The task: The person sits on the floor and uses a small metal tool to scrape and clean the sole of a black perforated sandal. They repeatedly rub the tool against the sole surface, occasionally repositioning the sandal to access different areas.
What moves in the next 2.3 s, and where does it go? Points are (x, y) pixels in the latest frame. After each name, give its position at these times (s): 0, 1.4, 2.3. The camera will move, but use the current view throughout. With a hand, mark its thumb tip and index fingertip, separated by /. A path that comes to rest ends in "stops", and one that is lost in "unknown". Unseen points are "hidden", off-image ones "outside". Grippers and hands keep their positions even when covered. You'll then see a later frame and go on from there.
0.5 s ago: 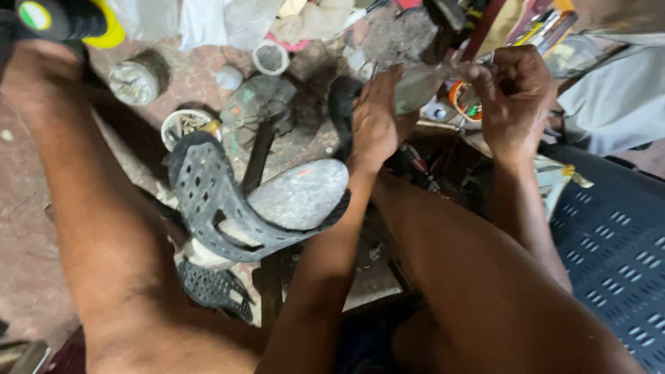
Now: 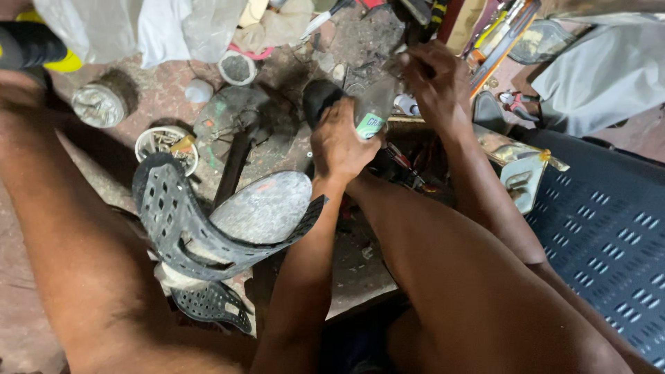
clear bottle with green label: (375, 104) (382, 72) (401, 42)
left hand: (377, 130)/(354, 98) (391, 110)/(343, 70) (360, 294)/(345, 267)
right hand: (403, 59)/(406, 54) (422, 51)/(425, 39) (444, 44)/(445, 28)

